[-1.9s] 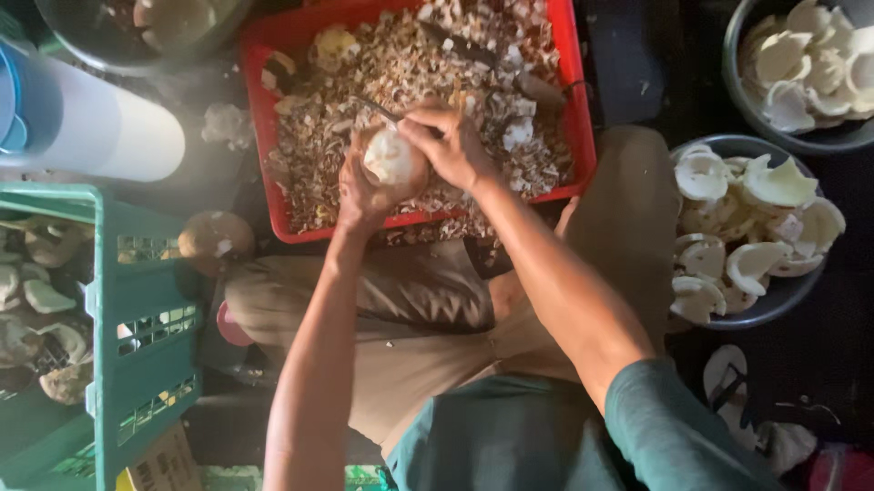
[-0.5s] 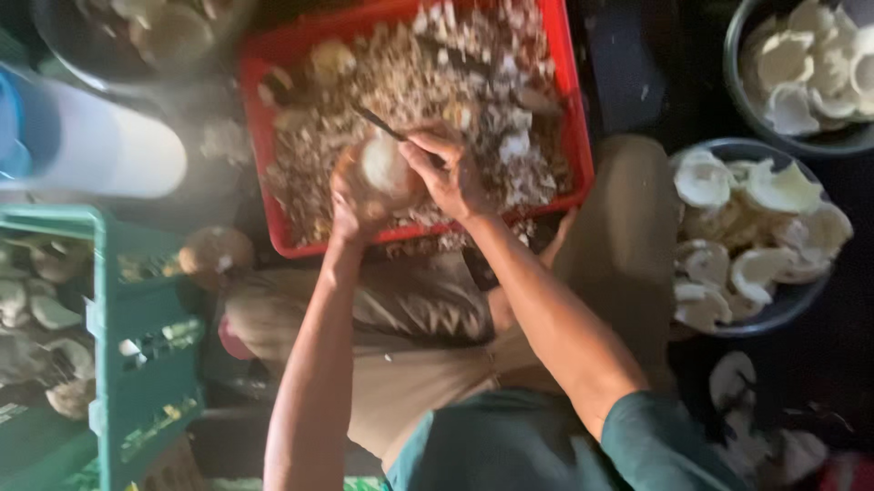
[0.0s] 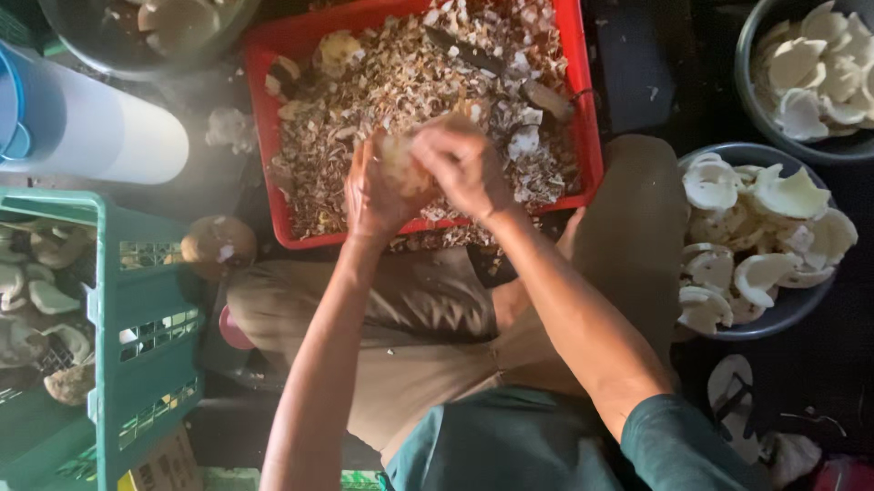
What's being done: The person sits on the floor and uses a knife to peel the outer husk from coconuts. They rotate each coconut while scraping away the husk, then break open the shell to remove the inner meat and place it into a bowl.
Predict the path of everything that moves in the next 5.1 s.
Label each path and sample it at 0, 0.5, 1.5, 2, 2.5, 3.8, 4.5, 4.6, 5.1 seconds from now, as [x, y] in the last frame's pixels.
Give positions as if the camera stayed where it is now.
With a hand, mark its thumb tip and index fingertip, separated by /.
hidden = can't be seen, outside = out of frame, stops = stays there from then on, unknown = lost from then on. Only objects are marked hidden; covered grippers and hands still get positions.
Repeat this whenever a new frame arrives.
black peeling knife: hidden hidden [389, 116] [360, 148] [380, 139] [385, 132] [409, 121] [430, 88] [370, 143]
left hand: [427, 186]/[373, 130] [424, 166]/[377, 133] [418, 180]/[394, 132] [415, 162]/[383, 138] [415, 164]/[378, 138] [412, 170]/[395, 142] [417, 190]/[394, 132] [418, 198]/[398, 132] [421, 182]/[386, 134]
right hand: [413, 148]/[410, 151] [398, 141]/[396, 137] [397, 128]/[394, 123] [386, 165]/[386, 159] [395, 153]/[395, 152] [403, 146]/[399, 141] [428, 132]/[423, 130] [447, 121]/[440, 129] [405, 154]/[398, 151]

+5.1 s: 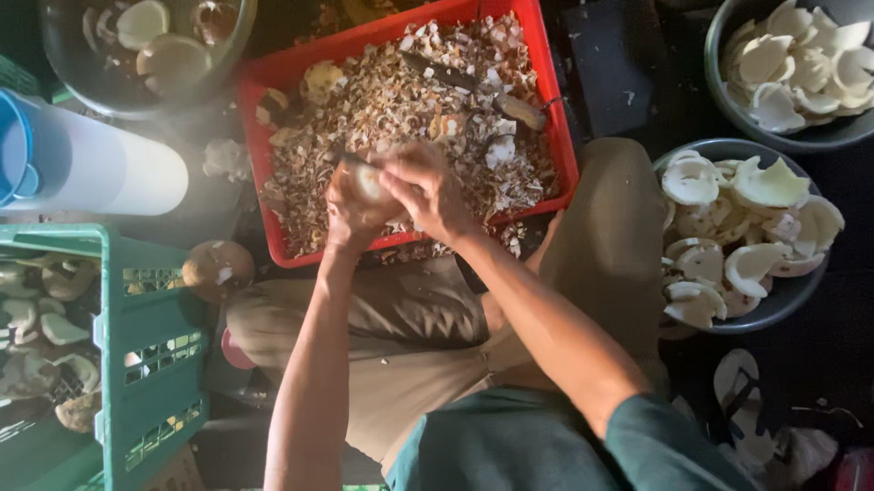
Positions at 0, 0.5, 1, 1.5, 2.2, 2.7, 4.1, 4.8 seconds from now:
peeled coconut: [371, 184] [387, 192] [383, 192] [384, 194] [354, 192] hidden [376, 177] [367, 187]
black peeling knife: [355, 161] [399, 128] [419, 147] stops
large knife with wooden handle: [475, 89] [475, 89] [468, 90] [474, 89] [357, 214] [366, 199] [408, 209] [367, 161]
left hand: [407, 196]/[372, 152] [403, 214]/[370, 156] [397, 197]/[362, 161] [414, 226]/[349, 170] [357, 212]/[291, 185] [399, 111]/[357, 47] [368, 202]/[345, 190] [369, 204]/[336, 180]
right hand: [389, 170]/[383, 168] [415, 146]/[413, 151] [501, 111]/[502, 86] [498, 98]/[502, 84] [423, 238]/[408, 203] [428, 236]/[411, 203] [502, 214]/[478, 191] [384, 207]/[364, 149]

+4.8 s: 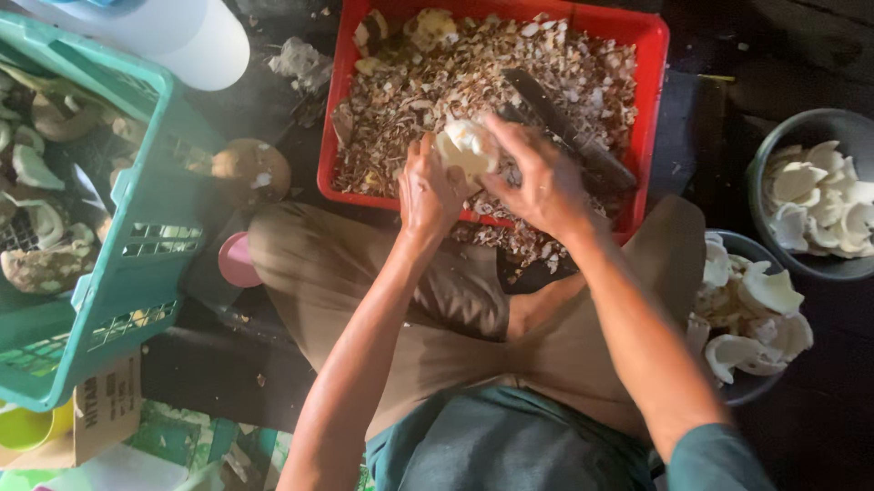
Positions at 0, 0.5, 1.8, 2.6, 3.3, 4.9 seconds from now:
peeled coconut: [467, 150] [498, 174] [503, 196] [470, 192] [501, 202] hidden
left hand: [452, 167]/[431, 130] [452, 183]/[462, 135] [490, 193]/[489, 160] [460, 181]/[456, 155] [484, 229]/[473, 176] [410, 98]/[388, 85]
right hand: [484, 175]/[494, 112] [521, 171]/[514, 144] [503, 178]/[508, 163] [554, 150]/[540, 142] [500, 205]/[495, 170] unknown

